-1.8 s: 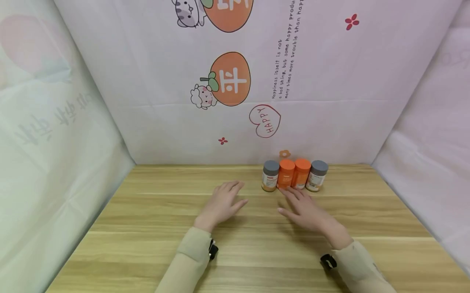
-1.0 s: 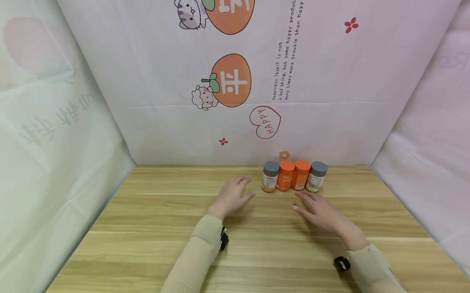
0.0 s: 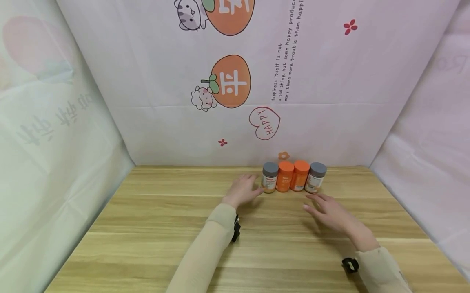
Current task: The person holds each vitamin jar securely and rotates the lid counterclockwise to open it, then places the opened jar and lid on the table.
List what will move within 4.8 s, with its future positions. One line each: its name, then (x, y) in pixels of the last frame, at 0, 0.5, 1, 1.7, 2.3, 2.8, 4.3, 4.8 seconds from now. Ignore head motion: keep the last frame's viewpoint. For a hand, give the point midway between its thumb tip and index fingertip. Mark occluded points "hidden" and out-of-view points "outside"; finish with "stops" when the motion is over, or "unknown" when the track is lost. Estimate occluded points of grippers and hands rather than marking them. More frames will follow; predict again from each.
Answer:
grey vitamin jar with white label: (269, 182) (269, 182) (269, 182) (269, 182) (268, 183) (263, 185) (251, 188) (250, 190)
grey jar lid with orange inside: (270, 168) (270, 168) (270, 168) (271, 169) (269, 170) (264, 171) (257, 177) (256, 180)
left hand: (266, 182) (270, 180) (272, 181) (274, 180) (274, 180) (270, 182) (257, 191) (254, 194)

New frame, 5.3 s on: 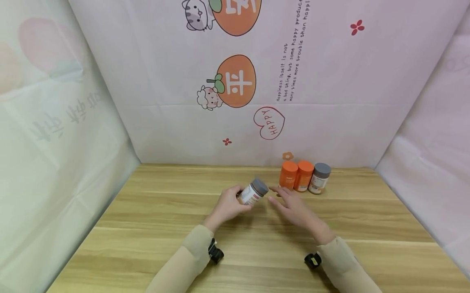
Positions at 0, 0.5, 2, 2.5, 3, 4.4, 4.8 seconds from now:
grey vitamin jar with white label: (250, 195) (250, 199) (253, 208) (256, 208) (257, 209) stops
grey jar lid with orange inside: (259, 186) (259, 192) (267, 202) (269, 202) stops
left hand: (255, 199) (254, 204) (257, 212) (260, 211) (261, 212) (265, 216) (265, 219)
right hand: (274, 193) (267, 191) (263, 196) (267, 195) (266, 198) (266, 200) (269, 202)

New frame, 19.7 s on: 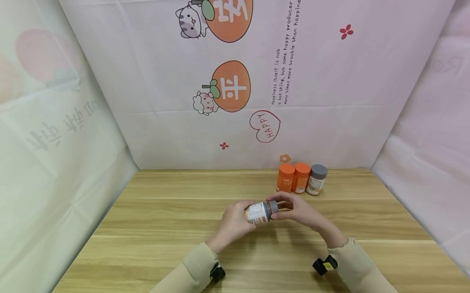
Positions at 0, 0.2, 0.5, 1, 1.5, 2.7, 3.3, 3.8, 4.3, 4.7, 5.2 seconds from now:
grey vitamin jar with white label: (258, 213) (258, 213) (257, 213) (257, 212) (256, 210) (244, 205) (237, 201) (230, 201) (223, 199) (219, 198) (215, 197)
grey jar lid with orange inside: (274, 209) (274, 209) (275, 209) (276, 208) (274, 207) (278, 205) (283, 205) (288, 206) (293, 206) (297, 205) (304, 205)
left hand: (261, 216) (261, 216) (261, 216) (260, 215) (260, 214) (251, 210) (244, 208) (237, 206) (231, 205) (227, 204) (223, 202)
right hand: (274, 208) (274, 208) (275, 208) (277, 206) (275, 204) (281, 203) (287, 202) (290, 203) (294, 205) (299, 203) (304, 202)

